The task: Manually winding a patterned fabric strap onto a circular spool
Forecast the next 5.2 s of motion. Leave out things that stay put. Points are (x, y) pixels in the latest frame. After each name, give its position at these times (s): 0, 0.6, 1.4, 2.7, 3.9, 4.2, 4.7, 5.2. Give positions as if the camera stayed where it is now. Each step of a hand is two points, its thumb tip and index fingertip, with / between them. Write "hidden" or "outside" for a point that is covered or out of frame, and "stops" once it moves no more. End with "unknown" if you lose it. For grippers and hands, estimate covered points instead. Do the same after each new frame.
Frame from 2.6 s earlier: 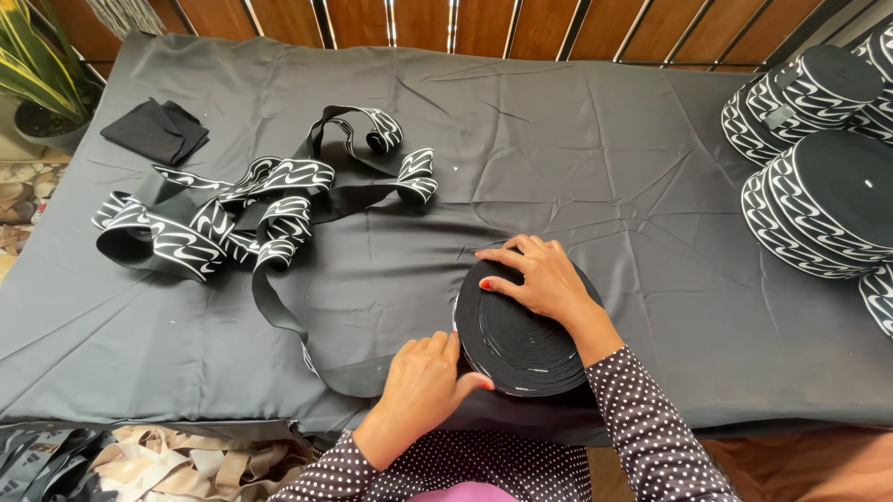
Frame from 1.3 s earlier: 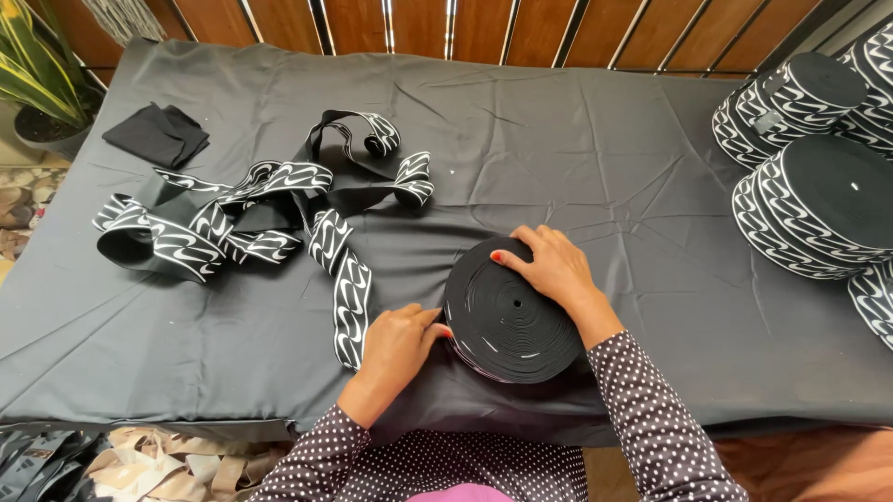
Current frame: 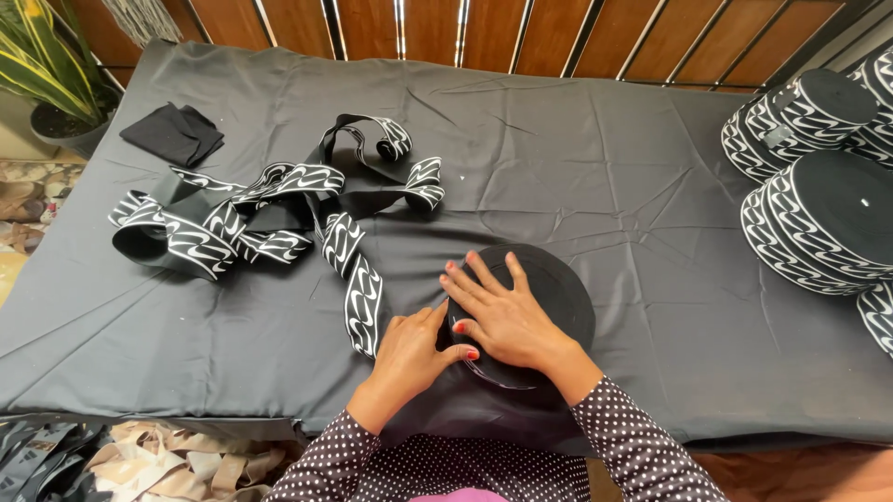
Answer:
black and white patterned fabric strap: (286, 216) (284, 218) (288, 217) (268, 218) (267, 230) (272, 240) (272, 231) (382, 117)
left hand: (476, 355)/(447, 305) (469, 318)/(456, 286) (465, 305)/(457, 287) (380, 213)/(345, 134) (129, 271)/(55, 261) (237, 208)/(180, 182) (250, 199)/(251, 190) outside
right hand: (452, 327)/(442, 279) (511, 277)/(524, 243) (467, 289)/(466, 272) (472, 282)/(474, 272) stops

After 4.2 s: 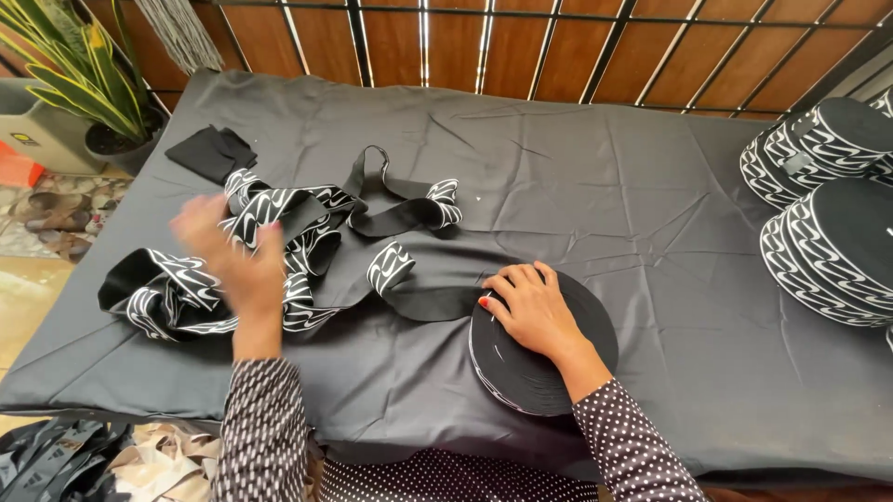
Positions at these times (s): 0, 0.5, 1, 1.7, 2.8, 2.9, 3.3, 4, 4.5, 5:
black and white patterned fabric strap: (300, 251) (298, 243) (407, 141) (350, 235) stops
left hand: (269, 220)/(221, 196) (279, 212)/(280, 204) outside (199, 273)/(106, 279) (199, 327)/(178, 324) (314, 306)/(309, 288) (462, 314)/(472, 290) (464, 338)/(471, 323) (499, 363)/(472, 336) (497, 365)/(475, 335)
right hand: (484, 300)/(487, 289) (487, 300)/(488, 289) (488, 300)/(488, 288) (487, 300)/(486, 288) (487, 300)/(487, 289) (487, 299)/(488, 288) (486, 298)/(493, 285) (497, 283)/(506, 275) (505, 281)/(520, 241) (508, 312)/(495, 275)

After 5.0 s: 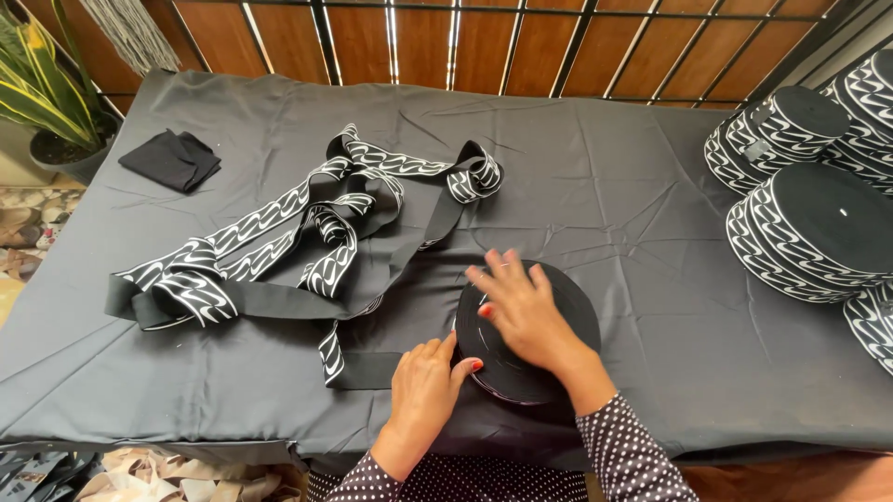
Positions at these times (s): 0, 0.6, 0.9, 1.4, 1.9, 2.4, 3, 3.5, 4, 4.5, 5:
black circular spool of wound strap: (527, 330) (527, 335) (518, 347) (519, 350) (521, 351) (520, 351) (534, 341) stops
black and white patterned fabric strap: (324, 240) (324, 241) (324, 240) (326, 240) (329, 241) (330, 238) (329, 232) (326, 224) (356, 211) (290, 239) (299, 226)
left hand: (478, 362)/(455, 334) (467, 316)/(463, 294) (474, 292)/(477, 283) (467, 293)/(476, 288) (426, 333)/(439, 323) (475, 398)/(446, 333) (472, 316)/(473, 284) (458, 222)/(462, 203) (370, 121)/(381, 132) (189, 296)/(174, 288) (384, 210)/(390, 197)
right hand: (487, 308)/(472, 272) (527, 296)/(551, 264) (557, 322)/(588, 300) (485, 312)/(489, 275) (486, 308)/(489, 274) (487, 307)/(485, 273) (545, 310)/(565, 270) (489, 298)/(493, 279) stops

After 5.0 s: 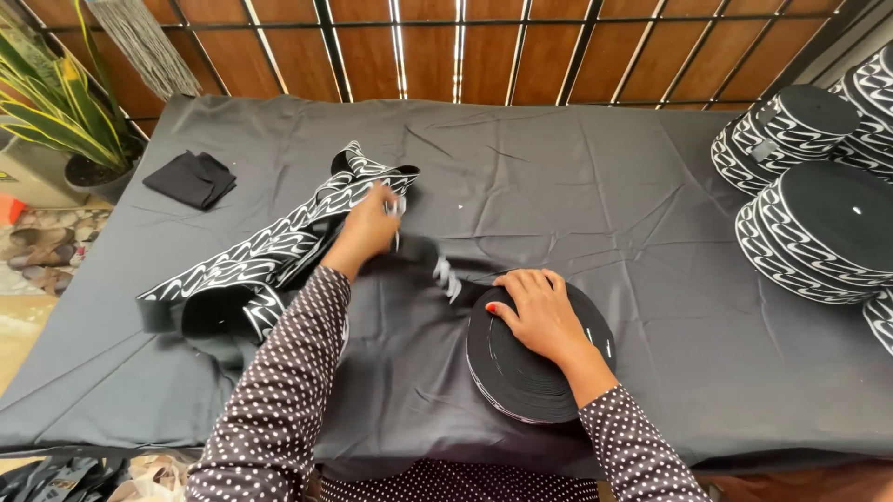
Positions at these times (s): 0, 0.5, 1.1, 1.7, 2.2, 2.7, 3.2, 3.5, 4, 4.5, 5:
black and white patterned fabric strap: (307, 237) (327, 250) (311, 267) (307, 247) (367, 209) (364, 190) (324, 267) (303, 269) (295, 266) (277, 268) (284, 267)
left hand: (387, 220)/(393, 208) (143, 242)/(194, 260) (246, 279)/(256, 332) (396, 247)/(362, 189) (384, 99)/(365, 68) (15, 49)/(14, 56) (255, 273)/(226, 246) (438, 303)/(426, 299) (401, 224)/(394, 208) (441, 312)/(433, 259) (466, 386)/(458, 354)

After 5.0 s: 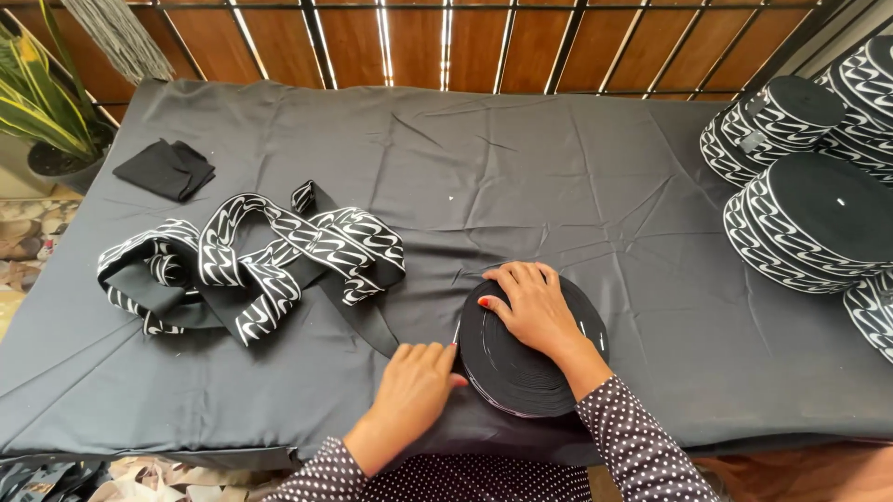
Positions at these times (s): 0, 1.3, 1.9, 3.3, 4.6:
left hand: (459, 381)/(451, 349) (461, 371)/(440, 318) (423, 341)/(408, 316) (499, 388)/(460, 359) (500, 404)/(449, 351)
right hand: (483, 300)/(486, 277) (507, 307)/(518, 261) (464, 325)/(469, 288) (486, 321)/(486, 267) (481, 310)/(501, 262)

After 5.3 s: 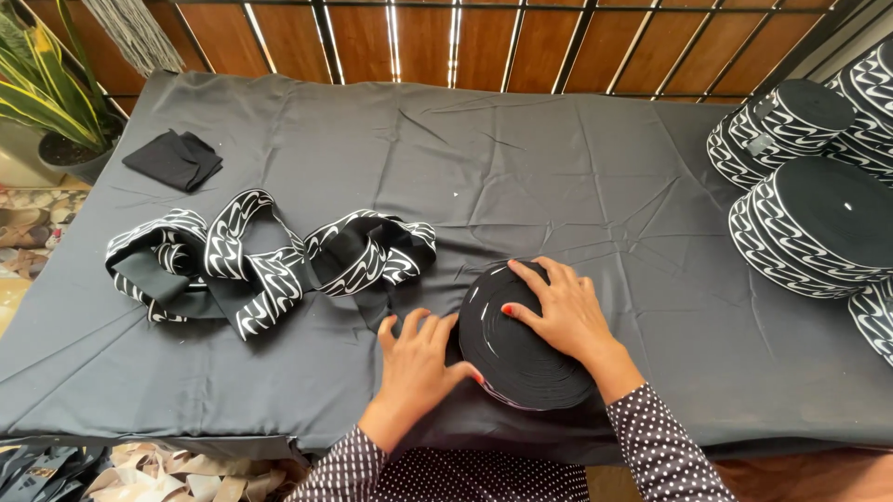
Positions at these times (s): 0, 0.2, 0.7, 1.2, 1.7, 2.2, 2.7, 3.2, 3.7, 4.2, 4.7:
black and white patterned fabric strap: (275, 265) (275, 265) (275, 263) (273, 263) (274, 264) (273, 266) (347, 162) (319, 223) (324, 215) (397, 125) (313, 224)
left hand: (484, 372)/(453, 318) (464, 341)/(456, 306) (463, 335)/(456, 303) (463, 319)/(447, 312) (460, 320)/(451, 303) (411, 259)/(391, 211) (261, 26)/outside (222, 227)/(193, 181) (376, 205)/(383, 188) (295, 28)/outside (271, 177)/(184, 134)
right hand: (506, 306)/(512, 262) (522, 295)/(548, 261) unknown

